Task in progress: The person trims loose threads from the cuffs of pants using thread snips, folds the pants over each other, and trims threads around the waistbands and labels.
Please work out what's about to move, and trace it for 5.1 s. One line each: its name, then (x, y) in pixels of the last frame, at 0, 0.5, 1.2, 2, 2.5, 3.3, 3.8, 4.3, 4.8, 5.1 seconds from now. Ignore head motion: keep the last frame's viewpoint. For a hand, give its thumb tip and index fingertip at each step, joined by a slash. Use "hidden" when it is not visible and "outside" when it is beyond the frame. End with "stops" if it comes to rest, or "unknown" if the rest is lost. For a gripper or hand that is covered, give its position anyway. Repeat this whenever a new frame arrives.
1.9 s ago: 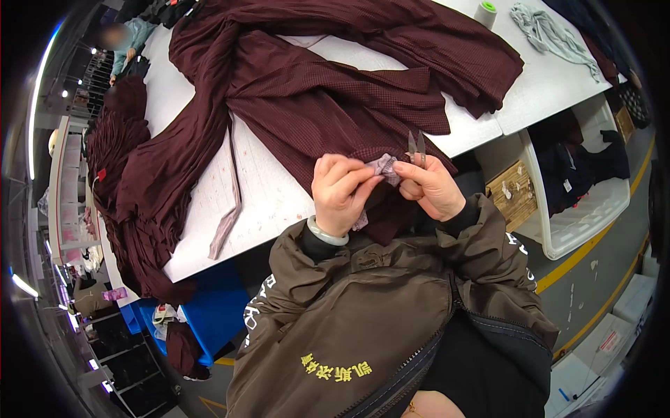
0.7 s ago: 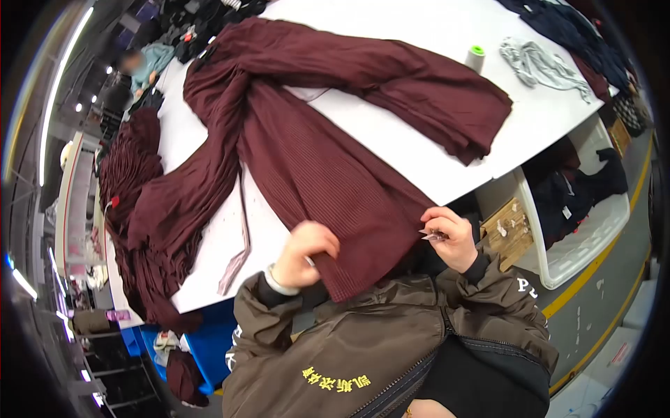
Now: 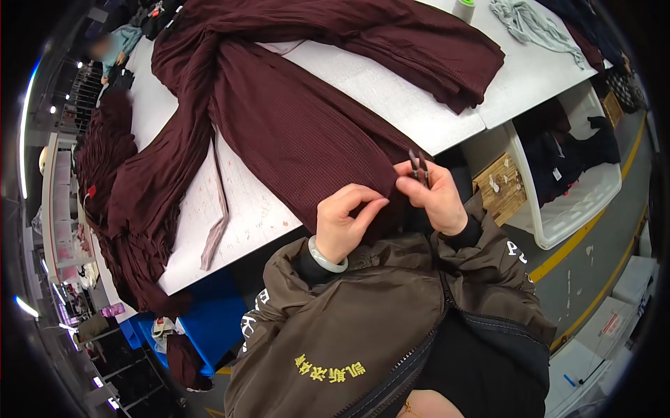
metal thread snips: (419, 169) (400, 166) (403, 185) (379, 164) (401, 149) (442, 167) (419, 134) (413, 159) (396, 174) (411, 140)
maroon checked pants: (304, 131) (298, 131) (303, 130) (289, 125) (267, 121) (281, 125) hidden hidden hidden hidden
maroon checked pants: (167, 162) (167, 162) (167, 162) (167, 162) (167, 162) (170, 155) (278, 129) (306, 130) (303, 128) (293, 122)
left hand: (380, 206)/(375, 197) (365, 198)/(361, 191) (357, 195)/(356, 184) (333, 191)/(339, 189) (274, 190)/(279, 177) (171, 186)/(172, 195) (310, 198)/(308, 188) (389, 195)/(389, 185) (371, 184)/(372, 175) (336, 180)/(336, 172)
right hand: (395, 186)/(393, 179) (382, 184)/(379, 173) (388, 195)/(385, 184) (371, 173)/(367, 169) (385, 164)/(380, 163) (439, 167)/(433, 164) (419, 131)/(394, 136) (400, 175)/(397, 173) (383, 178)/(378, 172) (397, 147)/(390, 152)

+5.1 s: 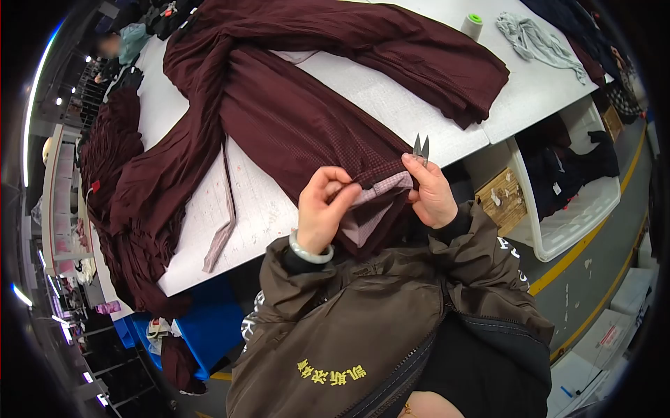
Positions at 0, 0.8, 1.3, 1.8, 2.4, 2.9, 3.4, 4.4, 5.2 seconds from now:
metal thread snips: (421, 153) (411, 171) (396, 193) (390, 195) (437, 171) (477, 192) (421, 149) (452, 150) (403, 141)
maroon checked pants: (176, 165) (176, 165) (176, 165) (176, 165) (176, 165) (176, 165) (304, 129) (319, 132) (304, 125)
left hand: (349, 189)/(350, 181) (371, 191)/(372, 181) (370, 187)/(367, 164) (369, 187)/(369, 164) (328, 258)/(329, 246) (182, 194)/(193, 194) (321, 213)/(312, 213) (400, 174)/(395, 161) (304, 219)/(294, 207)
right hand: (407, 159)/(401, 164) (389, 187)/(390, 186) (395, 198)/(406, 182) (393, 197)/(403, 185) (433, 179)/(431, 168) (461, 195)/(454, 183) (412, 149)/(393, 153) (438, 153)/(433, 151) (382, 149)/(377, 153)

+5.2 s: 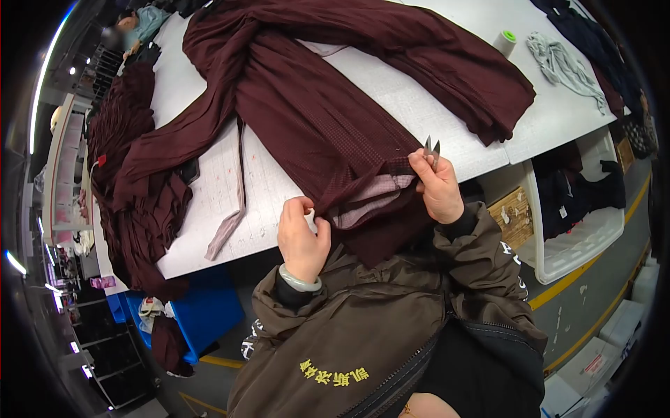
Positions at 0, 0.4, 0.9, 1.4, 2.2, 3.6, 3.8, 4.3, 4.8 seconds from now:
metal thread snips: (431, 154) (441, 151) (428, 162) (449, 194) (453, 160) (453, 155) (439, 164) (475, 203) (479, 200)
maroon checked pants: (186, 131) (186, 131) (186, 131) (186, 131) (319, 129) (332, 127) (317, 119) (327, 123) (316, 121)
maroon checked pants: hidden hidden hidden hidden (174, 142) (174, 142) (174, 142) (174, 142) (188, 129)
left hand: (320, 220)/(312, 206) (342, 211)/(342, 197) (302, 207)/(302, 195) (332, 233)/(332, 230) (306, 190)/(302, 184) (311, 218)/(316, 212) (289, 195)/(292, 186) (291, 194)/(292, 192) (187, 155)/(184, 161)
right hand: (410, 159)/(404, 162) (422, 152)/(418, 162) (407, 175)/(404, 177) (449, 198)/(439, 186) (455, 153)/(428, 156) (439, 159)/(432, 162) (424, 171)/(420, 171) (467, 203)/(461, 193) (468, 198)/(464, 193)

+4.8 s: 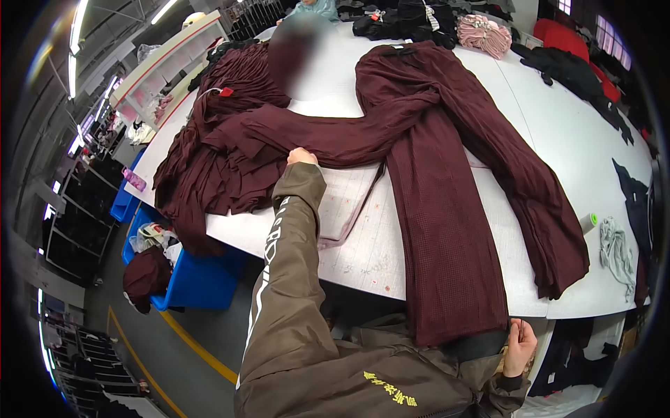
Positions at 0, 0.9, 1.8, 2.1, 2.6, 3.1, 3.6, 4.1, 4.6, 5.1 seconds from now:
metal thread snips: (519, 332) (523, 322) (505, 326) (508, 334) (469, 372) (473, 380) (473, 352) (459, 344) (500, 358) (505, 353)
maroon checked pants: (330, 138) (491, 252) (483, 244) (481, 246) (456, 273) (453, 279) (458, 268) (459, 250) (449, 238) (449, 238)
left hand: (310, 156)/(302, 158) (499, 324)/(502, 316) (486, 323)/(489, 320) (465, 313)/(468, 313) (390, 325)/(397, 322) (383, 332)/(386, 333) (400, 311)/(415, 305) (408, 309)/(422, 305) (373, 225)/(374, 219) (315, 147)/(316, 154)
right hand: (514, 328)/(512, 323) (512, 316)/(509, 312) (491, 322)/(494, 319) (494, 327)/(496, 328) (468, 360)/(475, 352) (469, 366)/(475, 360) (462, 350)/(463, 347) (444, 343)/(452, 334) (498, 362)/(499, 354) (498, 352)/(500, 346)

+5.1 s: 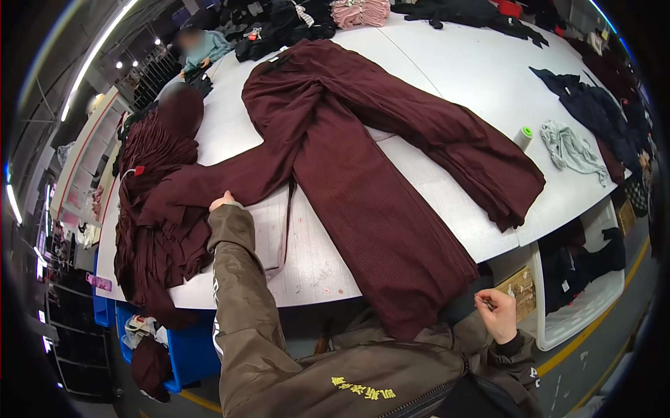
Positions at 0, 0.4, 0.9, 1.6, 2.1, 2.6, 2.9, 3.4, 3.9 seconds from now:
metal thread snips: (487, 303) (486, 294) (494, 273) (486, 290) (460, 323) (480, 295) (476, 283) (490, 284) (490, 280)
maroon checked pants: (236, 180) (249, 172) (413, 222) (435, 229) (406, 239) (408, 240) (409, 236) (425, 243) (428, 237)
left hand: (229, 189)/(233, 195) (222, 166)/(222, 167) (413, 300)/(412, 292) (455, 291)/(459, 282) (362, 322)/(365, 319) (358, 305)/(365, 294) (358, 293)/(364, 281) (429, 317)/(429, 311) (457, 323)/(459, 312)
right hand: (478, 305)/(477, 299) (477, 293)/(475, 290) (485, 274)/(481, 268) (468, 292)/(473, 283) (455, 316)/(460, 313) (458, 308)/(464, 302) (460, 301)/(463, 290) (465, 292)/(475, 289) (466, 289)/(477, 286)

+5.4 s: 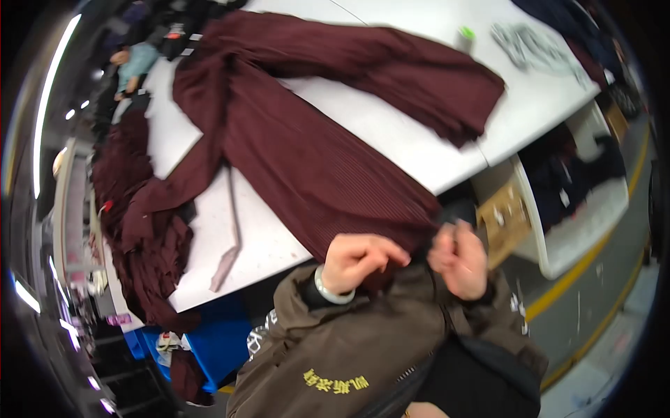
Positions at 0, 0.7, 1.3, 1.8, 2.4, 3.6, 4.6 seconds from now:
metal thread snips: (450, 232) (388, 227) (438, 180) (429, 231) (425, 239) (427, 218) (423, 243)
maroon checked pants: (330, 167) (289, 158) hidden hidden hidden hidden hidden
maroon checked pants: (188, 176) (183, 174) (257, 158) (312, 172) (321, 172) (309, 175) (327, 197)
left hand: (383, 258)/(387, 253) (181, 193)/(174, 204) (234, 190)/(229, 189) (384, 271)/(383, 260) (393, 247)/(390, 241) (376, 254)/(365, 237) (323, 281)/(324, 275)
right hand: (459, 225)/(449, 240) (380, 241)/(378, 224) (426, 182)/(411, 182) (426, 230)/(426, 218) (402, 256)/(407, 235) (400, 230)/(404, 217) (422, 240)/(424, 237)

